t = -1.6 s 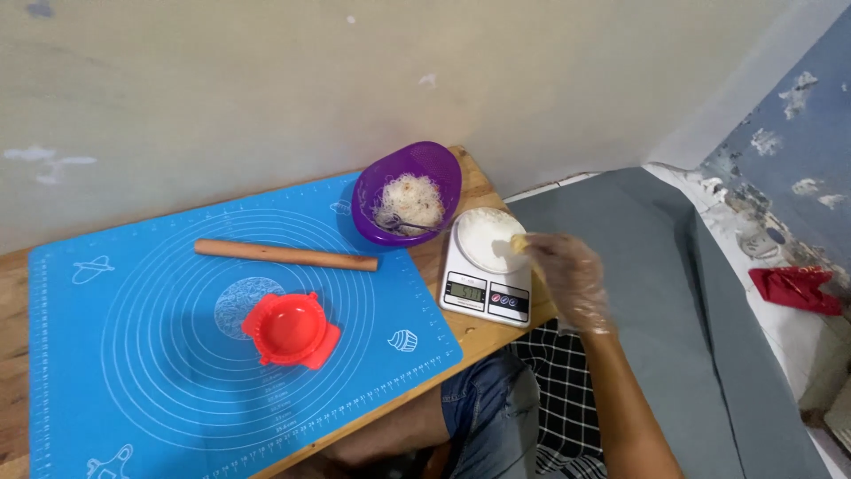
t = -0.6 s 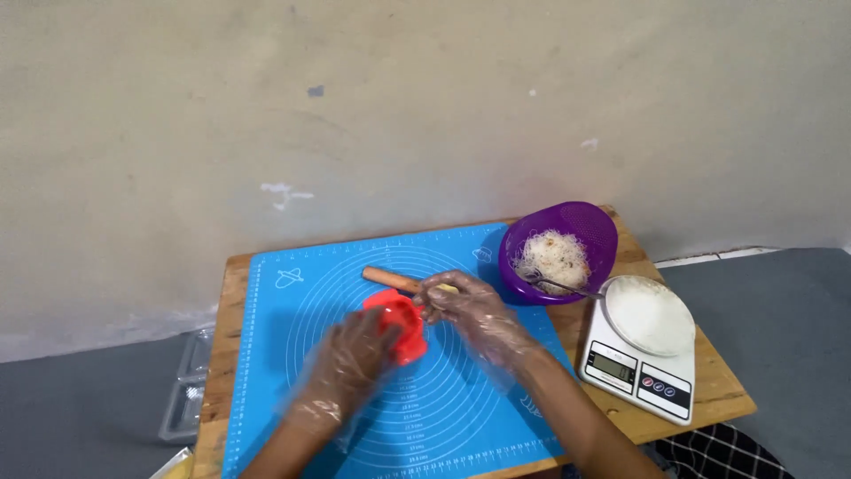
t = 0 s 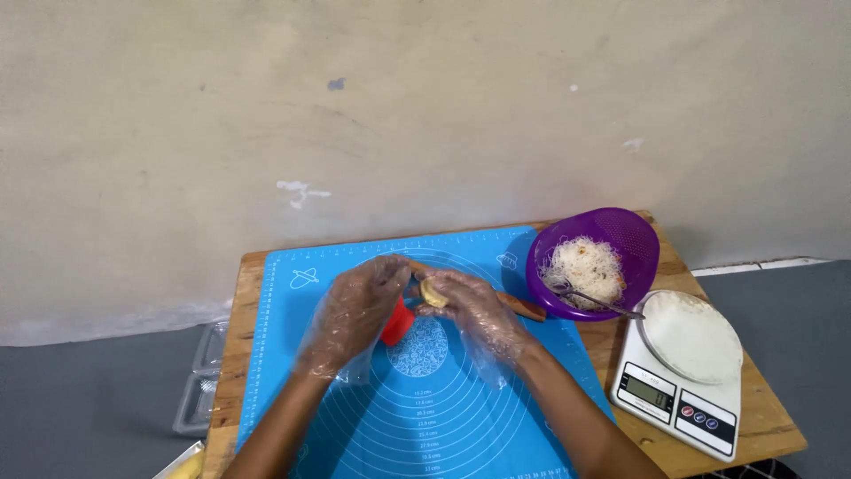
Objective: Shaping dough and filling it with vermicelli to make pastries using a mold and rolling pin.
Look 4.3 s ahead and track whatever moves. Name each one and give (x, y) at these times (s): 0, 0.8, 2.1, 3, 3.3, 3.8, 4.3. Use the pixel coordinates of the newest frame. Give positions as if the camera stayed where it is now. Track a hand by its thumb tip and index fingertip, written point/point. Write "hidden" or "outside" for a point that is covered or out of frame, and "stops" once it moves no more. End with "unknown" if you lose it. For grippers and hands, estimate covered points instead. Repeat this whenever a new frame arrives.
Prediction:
pale yellow piece of dough: (432, 293) (427, 306) (424, 302) (420, 306) (413, 313) (421, 308) (418, 307)
red plastic pastry mold: (394, 317) (350, 307) stops
left hand: (416, 268)/(416, 266) (417, 299)/(416, 291) (450, 323)/(435, 289) (419, 293)/(424, 314) (430, 300)/(428, 292) (428, 311)/(423, 306) (411, 308)/(414, 306)
right hand: (426, 275)/(421, 269) (419, 321)/(423, 286) (419, 303)/(428, 289) (392, 323)/(413, 293) (383, 337)/(402, 297) (428, 308)/(421, 295) (401, 330)/(417, 310)

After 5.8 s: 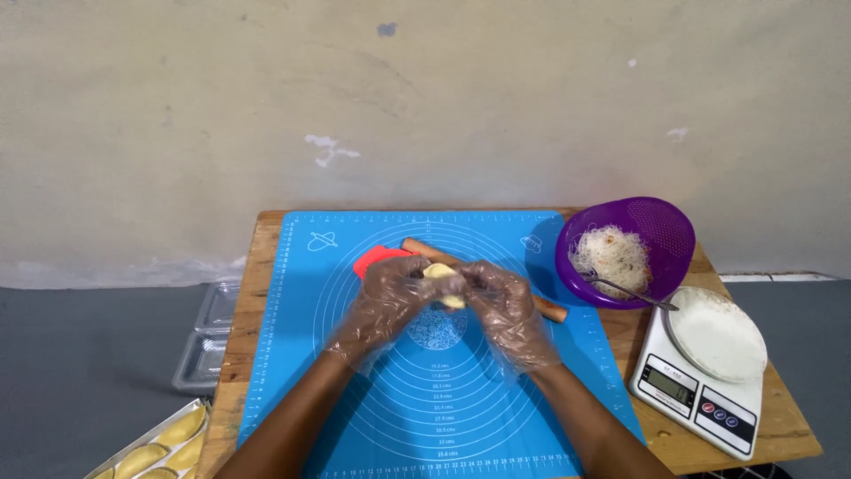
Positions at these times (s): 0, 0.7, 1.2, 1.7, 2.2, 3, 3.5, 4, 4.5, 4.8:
pale yellow piece of dough: (444, 282) (442, 280) (453, 264) (447, 273) (449, 269) (447, 287) (455, 273) (451, 286) (453, 286) (455, 280)
left hand: (468, 283)/(455, 281) (434, 262)/(433, 283) (460, 278)/(452, 253) (450, 267)/(447, 268) (471, 279)/(459, 262) (447, 273)/(438, 276) (451, 269)/(450, 274) (447, 272)/(447, 278) (475, 282)/(467, 260) (451, 276)/(450, 260)
right hand: (438, 286)/(443, 265) (433, 296)/(443, 278) (449, 280)/(460, 262) (442, 292)/(454, 260) (458, 265)/(453, 271) (432, 297)/(443, 276) (455, 275)/(452, 276) (426, 297)/(442, 263) (452, 282)/(458, 280) (455, 263)/(445, 284)

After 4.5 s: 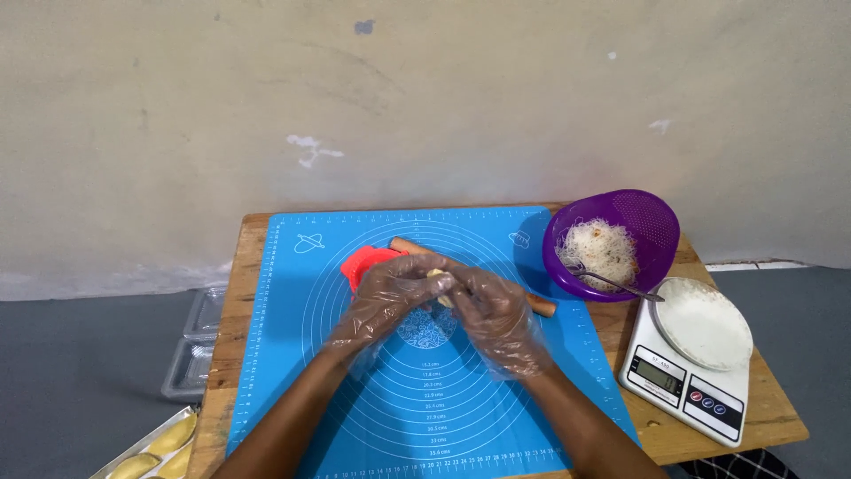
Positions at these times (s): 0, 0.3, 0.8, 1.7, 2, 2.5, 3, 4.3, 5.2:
pale yellow piece of dough: (440, 285) (442, 279) (432, 280) (434, 269) (435, 278) (440, 259) (437, 279) (441, 262) (446, 261)
left hand: (461, 280)/(454, 259) (438, 275)/(437, 259) (430, 269)/(430, 260) (427, 260)/(425, 278) (424, 256)/(427, 273) (442, 268)/(437, 255) (434, 259)/(439, 268) (455, 269)/(441, 253) (454, 277)/(442, 261)
right hand: (439, 281)/(446, 278) (441, 262)/(432, 284) (407, 295)/(425, 254) (425, 281)/(439, 250) (427, 280)/(433, 257) (441, 263)/(453, 259) (441, 266)/(443, 257) (448, 254)/(445, 257) (449, 253)/(445, 256)

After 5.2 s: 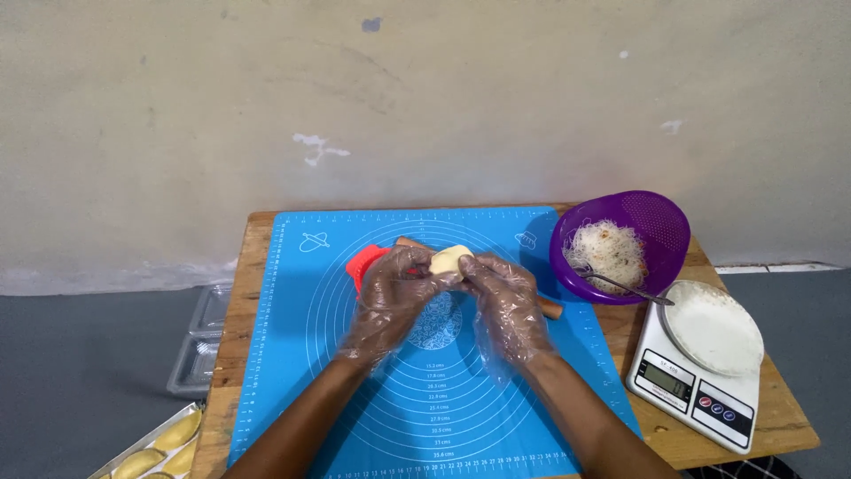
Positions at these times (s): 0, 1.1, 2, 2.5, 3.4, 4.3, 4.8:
pale yellow piece of dough: (451, 261) (450, 267) (453, 268) (446, 273) (448, 281) (447, 274) (437, 276)
left hand: (459, 276)/(447, 261) (449, 265)/(447, 266) (455, 279)/(437, 261) (437, 269)/(431, 276) (458, 294)/(447, 279) (445, 261)/(438, 264) (440, 261)/(437, 273)
right hand: (454, 252)/(451, 255) (458, 257)/(452, 258) (462, 256)/(456, 274) (445, 276)/(449, 258) (451, 264)/(452, 273) (443, 284)/(451, 281) (435, 291)/(442, 268)

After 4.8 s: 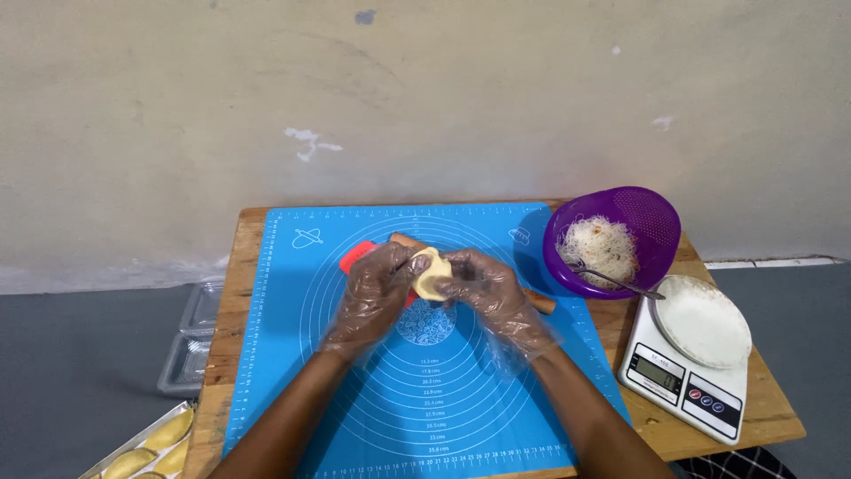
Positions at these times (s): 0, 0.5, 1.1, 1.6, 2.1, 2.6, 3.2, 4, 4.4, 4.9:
left hand: (433, 258)/(431, 270) (449, 276)/(435, 266) (437, 259)/(438, 277) (437, 277)/(437, 243) (421, 256)/(419, 230) (427, 250)/(426, 239) (449, 260)/(436, 263) (443, 258)/(437, 260) (437, 254)/(429, 258) (438, 258)/(428, 259)
right hand: (429, 287)/(436, 264) (451, 262)/(447, 268) (429, 293)/(441, 247) (440, 280)/(443, 274) (423, 280)/(434, 250) (423, 291)/(438, 285) (429, 273)/(445, 262) (430, 276)/(448, 259) (428, 276)/(437, 251) (424, 282)/(437, 257)

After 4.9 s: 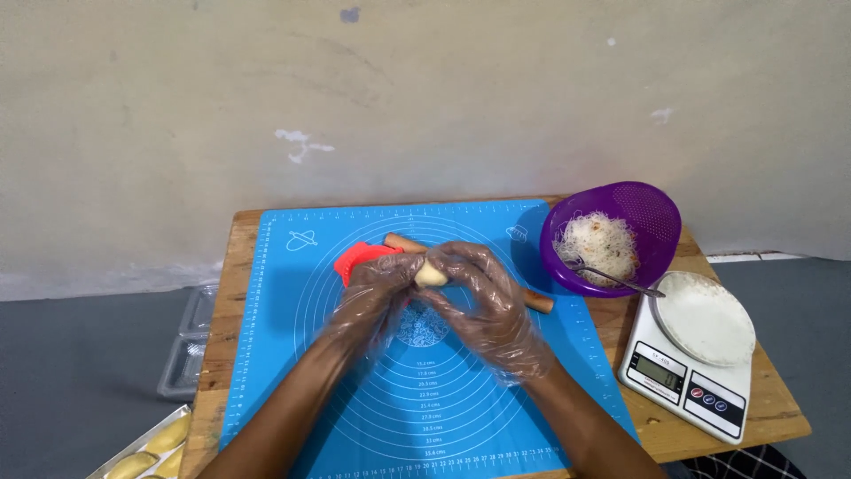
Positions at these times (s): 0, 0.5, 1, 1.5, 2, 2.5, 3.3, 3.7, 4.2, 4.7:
left hand: (433, 260)/(422, 261) (430, 251)/(424, 260) (425, 260)/(425, 255) (439, 247)/(434, 255) (427, 257)/(422, 265) (434, 247)/(435, 254) (420, 269)/(414, 277) (430, 268)/(437, 262) (425, 247)/(431, 249) (425, 256)/(426, 254)

